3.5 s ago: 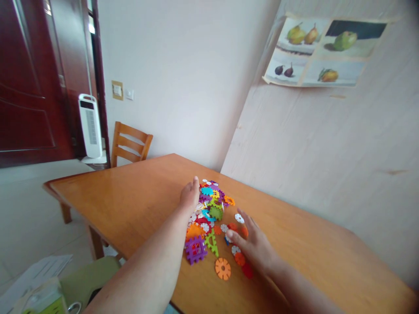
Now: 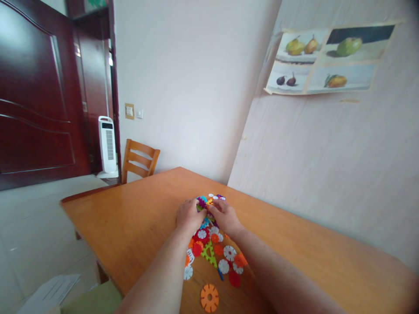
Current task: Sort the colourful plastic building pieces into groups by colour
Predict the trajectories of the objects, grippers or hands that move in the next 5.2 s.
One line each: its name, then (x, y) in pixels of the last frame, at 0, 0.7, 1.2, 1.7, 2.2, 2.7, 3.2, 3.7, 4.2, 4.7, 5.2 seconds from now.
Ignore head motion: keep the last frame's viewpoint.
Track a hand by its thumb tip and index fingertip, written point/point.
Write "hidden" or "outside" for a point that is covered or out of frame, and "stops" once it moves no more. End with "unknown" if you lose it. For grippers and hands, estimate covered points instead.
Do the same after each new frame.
pile of colourful plastic building pieces: (209, 232) (209, 232) (210, 239) (208, 236) (204, 230) (208, 233) (212, 236) (207, 234) (210, 228) (207, 228) (208, 223)
left hand: (205, 210)/(200, 205) (191, 194)/(196, 203) stops
right hand: (211, 206)/(210, 203) (209, 200)/(211, 203) (209, 203)/(209, 206) (216, 310)/(215, 242) (200, 248)/(202, 221) (241, 232)/(240, 226) (286, 259)/(287, 268) (285, 259)/(284, 264) stops

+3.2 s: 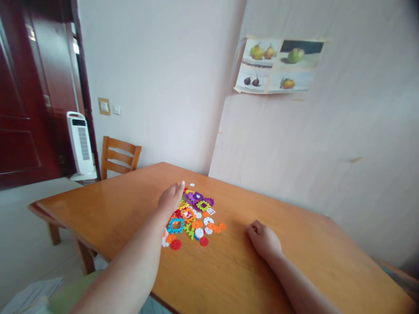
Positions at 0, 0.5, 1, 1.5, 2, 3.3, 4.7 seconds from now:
pile of colourful plastic building pieces: (190, 217) (200, 223) (201, 217) (195, 218) (195, 213) (200, 211) (190, 205)
left hand: (184, 185)/(186, 188) (227, 241)/(228, 231) (188, 213)/(191, 210) (177, 238)/(165, 209) (175, 221)/(171, 216) (209, 212)/(208, 201) (204, 207)/(207, 207)

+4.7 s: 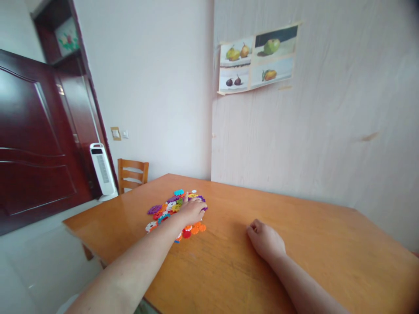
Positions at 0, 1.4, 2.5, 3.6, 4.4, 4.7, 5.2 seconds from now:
purple square frame piece: hidden (201, 199) (201, 199) (201, 199) (231, 215) (242, 215) (245, 215)
right hand: (251, 227)/(252, 234) (251, 228)/(253, 236) (251, 227)/(253, 235) (251, 226)/(252, 233) (236, 233)/(239, 220) (243, 227)/(250, 216) (244, 228)/(249, 216)

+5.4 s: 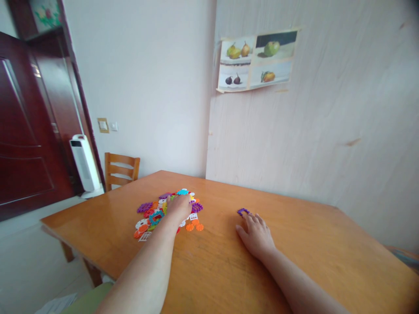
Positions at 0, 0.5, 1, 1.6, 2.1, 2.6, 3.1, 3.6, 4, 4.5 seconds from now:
solid purple toothed piece: hidden (222, 211) (233, 214) (236, 213) (236, 213) (236, 213) (237, 213) (240, 211) stops
small orange flower disc: hidden (199, 227) (199, 227) (201, 226) (207, 226) (226, 218) (232, 218) (235, 217) stops
purple toothed piece: hidden hidden hidden hidden hidden (199, 207) (199, 207) (200, 207) (202, 202) (229, 211)
left hand: (188, 204)/(190, 204) (203, 200)/(204, 195) (200, 217)/(201, 217) (198, 232)/(202, 227) (207, 228)/(209, 223) (194, 211)/(196, 210) (192, 209)/(194, 211) (198, 210)/(197, 211) (198, 202)/(199, 206) (207, 202)/(210, 198)
right hand: (240, 227)/(243, 214) (239, 227)/(243, 214) (230, 231)/(233, 218) (236, 224)/(240, 215) (237, 225)/(239, 215) (234, 227)/(235, 217) (229, 231)/(232, 219) (233, 228)/(238, 217) (234, 228)/(238, 217) unknown

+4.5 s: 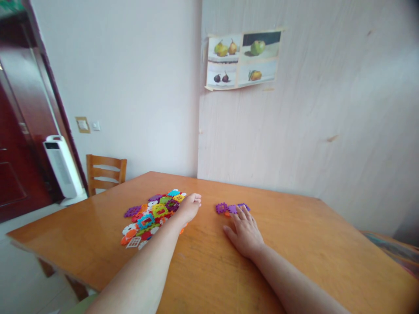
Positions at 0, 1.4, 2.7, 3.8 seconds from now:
left hand: (199, 202)/(202, 198) (180, 208)/(181, 207) (182, 212)/(185, 206) (186, 195)/(188, 197)

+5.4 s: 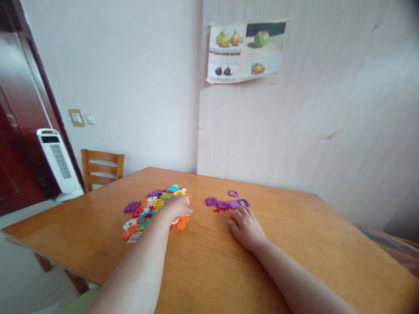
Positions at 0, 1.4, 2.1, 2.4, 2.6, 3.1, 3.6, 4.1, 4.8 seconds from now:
white grid piece: hidden (188, 212) (218, 213) stops
left hand: (189, 212)/(188, 208) (190, 212)/(186, 208) (208, 205)/(210, 202) (203, 196)/(206, 195) (199, 191)/(201, 193) (189, 189)/(188, 193) (186, 207)/(184, 205) (187, 217)/(188, 215) (186, 218)/(187, 216)

